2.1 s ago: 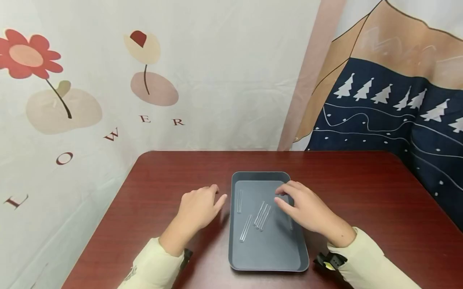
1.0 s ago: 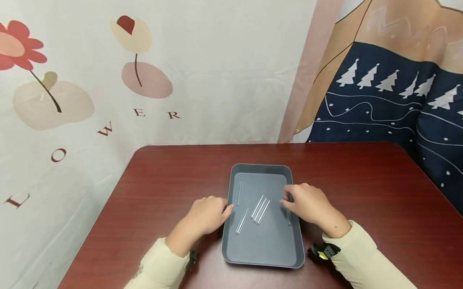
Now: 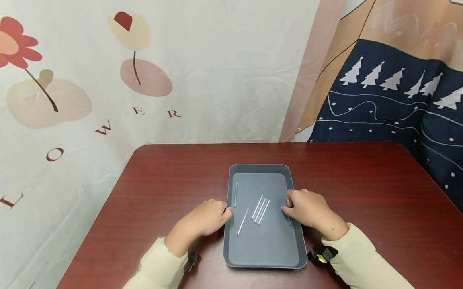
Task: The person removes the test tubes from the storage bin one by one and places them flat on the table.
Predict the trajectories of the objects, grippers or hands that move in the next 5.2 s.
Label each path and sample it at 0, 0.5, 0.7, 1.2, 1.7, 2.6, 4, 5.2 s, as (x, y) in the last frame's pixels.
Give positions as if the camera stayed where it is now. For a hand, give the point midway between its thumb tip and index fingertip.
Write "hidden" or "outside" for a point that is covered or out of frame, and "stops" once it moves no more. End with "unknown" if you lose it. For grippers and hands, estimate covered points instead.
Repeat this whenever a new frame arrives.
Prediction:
clear glass test tube: (288, 214) (287, 211) (286, 211) (284, 212) (283, 210) (284, 201) (295, 187) (298, 196)
right hand: (281, 210) (281, 211) (280, 212) (278, 211) (275, 209) (276, 200) (286, 186) (292, 195)

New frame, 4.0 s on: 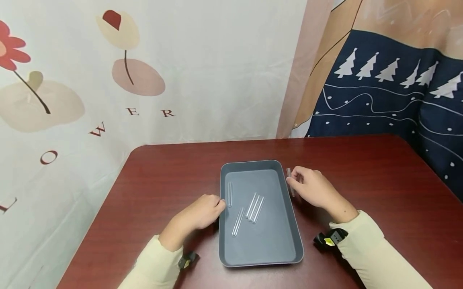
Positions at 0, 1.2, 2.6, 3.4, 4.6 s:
clear glass test tube: (292, 182) (295, 191) stops
right hand: (283, 182) (289, 192) (290, 192) (287, 189) (259, 190)

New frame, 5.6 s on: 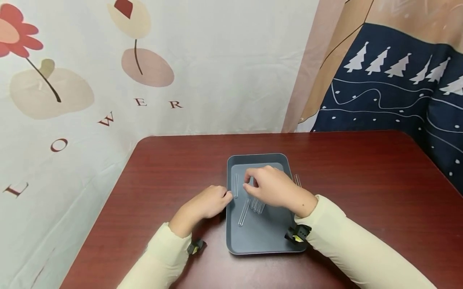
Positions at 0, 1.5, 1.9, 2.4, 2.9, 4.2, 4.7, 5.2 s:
clear glass test tube: (236, 185) (236, 185) (237, 186) (238, 186) (239, 185) (242, 183) (244, 181) (246, 178)

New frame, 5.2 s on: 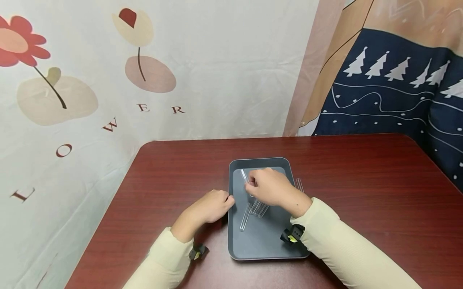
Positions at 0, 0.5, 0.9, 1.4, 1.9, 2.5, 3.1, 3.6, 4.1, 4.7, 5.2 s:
clear glass test tube: (247, 181) (250, 182) (254, 181) (259, 180) (263, 179) (269, 179) (277, 180) (286, 181) (297, 178) (305, 177) (305, 180)
right hand: (245, 187) (248, 188) (252, 187) (256, 187) (260, 186) (266, 186) (273, 186) (282, 187) (293, 184) (301, 182) (302, 185)

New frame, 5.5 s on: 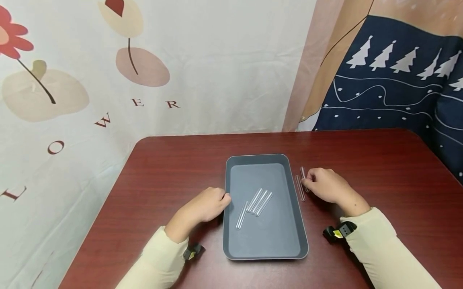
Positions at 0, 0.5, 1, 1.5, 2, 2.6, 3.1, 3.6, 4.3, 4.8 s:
right hand: (302, 184) (302, 185) (304, 188) (304, 189) (304, 188) (303, 185) (298, 183) (290, 184) (277, 188) (260, 188)

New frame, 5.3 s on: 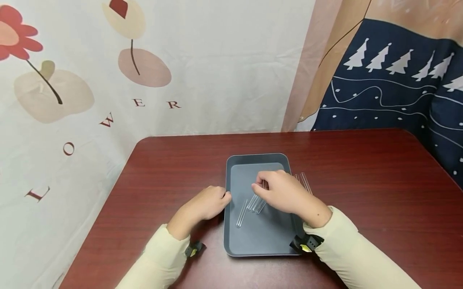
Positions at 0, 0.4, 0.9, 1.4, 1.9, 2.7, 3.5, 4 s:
right hand: (249, 190) (244, 193) (244, 196) (250, 197) (258, 196) (260, 198) (258, 200) (257, 202)

